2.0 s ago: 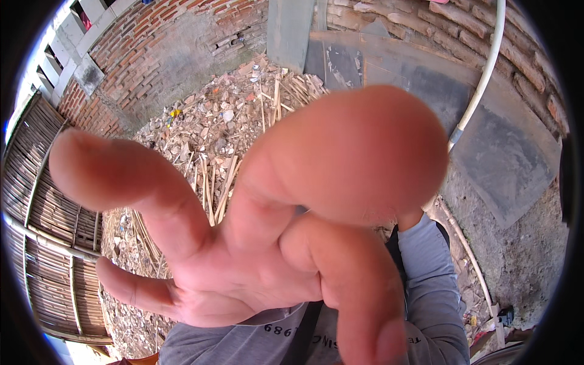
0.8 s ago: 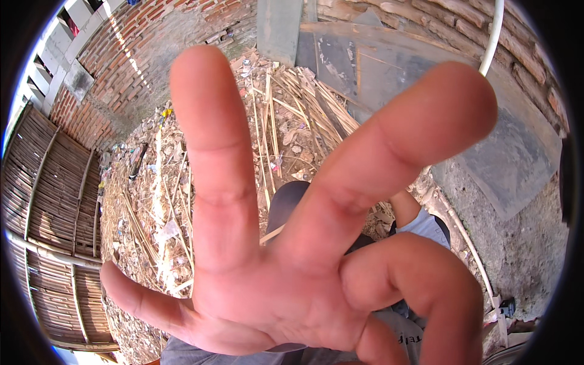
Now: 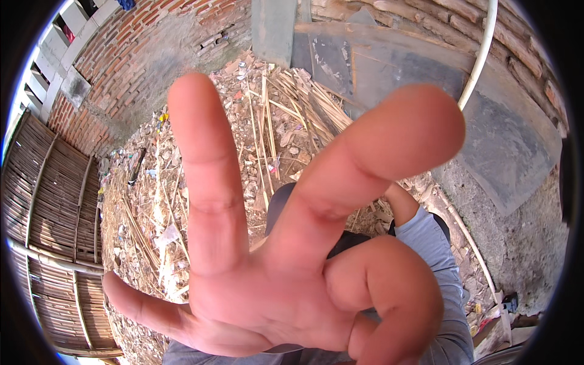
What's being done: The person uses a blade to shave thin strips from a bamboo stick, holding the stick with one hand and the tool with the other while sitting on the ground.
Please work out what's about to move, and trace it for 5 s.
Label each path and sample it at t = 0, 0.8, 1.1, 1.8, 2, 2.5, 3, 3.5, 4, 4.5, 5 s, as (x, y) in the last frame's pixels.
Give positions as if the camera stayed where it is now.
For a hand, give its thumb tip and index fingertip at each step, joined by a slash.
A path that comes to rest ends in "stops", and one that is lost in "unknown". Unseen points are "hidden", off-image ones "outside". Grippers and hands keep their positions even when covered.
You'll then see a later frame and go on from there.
long knife with wooden handle: hidden hidden hidden hidden hidden (336, 147) (335, 148) (335, 137) (304, 199) (299, 197) (345, 155)
left hand: (137, 236)/(210, 121) (123, 267)/(164, 152) (108, 277)/(142, 167) (115, 277)/(149, 151) (113, 267)/(160, 125) unknown
right hand: (348, 179)/(347, 174) (347, 180)/(347, 176) (347, 180)/(347, 176) (344, 180)/(345, 177) (349, 179)/(350, 175) (346, 181)/(347, 177) (344, 182)/(345, 177) (348, 180)/(350, 176) (351, 207)/(354, 192) (353, 208)/(355, 199) (363, 188)/(366, 180)

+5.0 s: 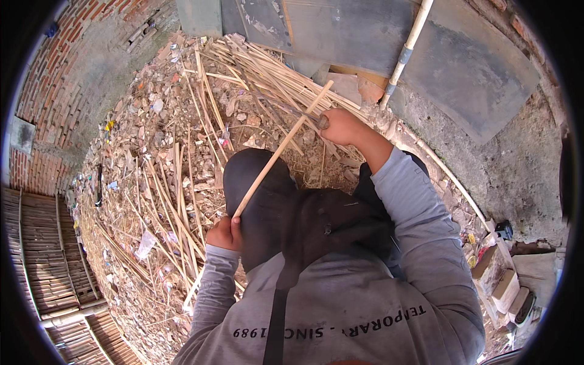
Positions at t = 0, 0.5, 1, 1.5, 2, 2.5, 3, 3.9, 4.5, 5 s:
thin bamboo stick: (265, 172) (263, 170) (260, 171) (262, 168) (259, 163) (257, 162) (260, 165) stops
long knife with wooden handle: (290, 109) (286, 108) (262, 141) (272, 131) (270, 129) (286, 100) (271, 130) (275, 129) (293, 111) (274, 132)
left hand: (236, 218)/(231, 230) (235, 217)/(230, 229) (237, 220)/(231, 232) (240, 219)/(235, 229) (234, 217)/(229, 222) stops
right hand: (318, 138)/(320, 129) (317, 139)/(320, 128) (311, 152)/(313, 140) (315, 146)/(315, 134) (320, 139)/(318, 124) (316, 134)/(317, 123) (322, 141)/(317, 134) (322, 145)/(318, 136) (327, 139)/(324, 132) (326, 146)/(325, 137)

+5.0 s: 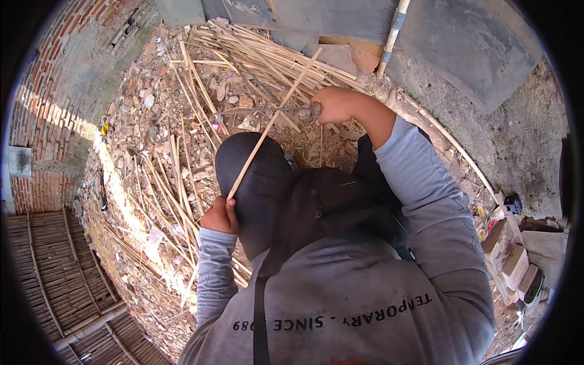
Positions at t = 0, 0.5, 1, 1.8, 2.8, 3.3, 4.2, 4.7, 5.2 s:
long knife with wooden handle: (270, 109) (293, 79) (290, 76) (349, 55) (263, 99) (271, 88) (254, 112) (254, 122) (255, 122)
right hand: (327, 121)/(325, 111) (333, 105)/(329, 94) (332, 100)/(331, 91) (346, 73)/(351, 66) (309, 124)/(309, 116) (316, 111)/(315, 102) (311, 119)/(308, 109) (310, 125)/(307, 115) (309, 123)/(306, 113)

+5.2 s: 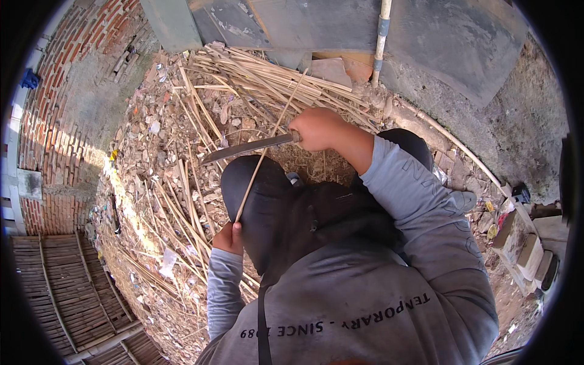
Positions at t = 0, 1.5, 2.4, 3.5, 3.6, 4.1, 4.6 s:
long knife with wooden handle: (254, 145) (266, 100) (251, 137) (259, 110) (255, 126) (261, 110) (261, 105)
right hand: (305, 141)/(301, 132) (314, 122)/(311, 116) (307, 138)/(302, 132) (310, 128)/(307, 120) (308, 133)/(304, 126) (313, 125)/(307, 118) (310, 124)/(305, 116)

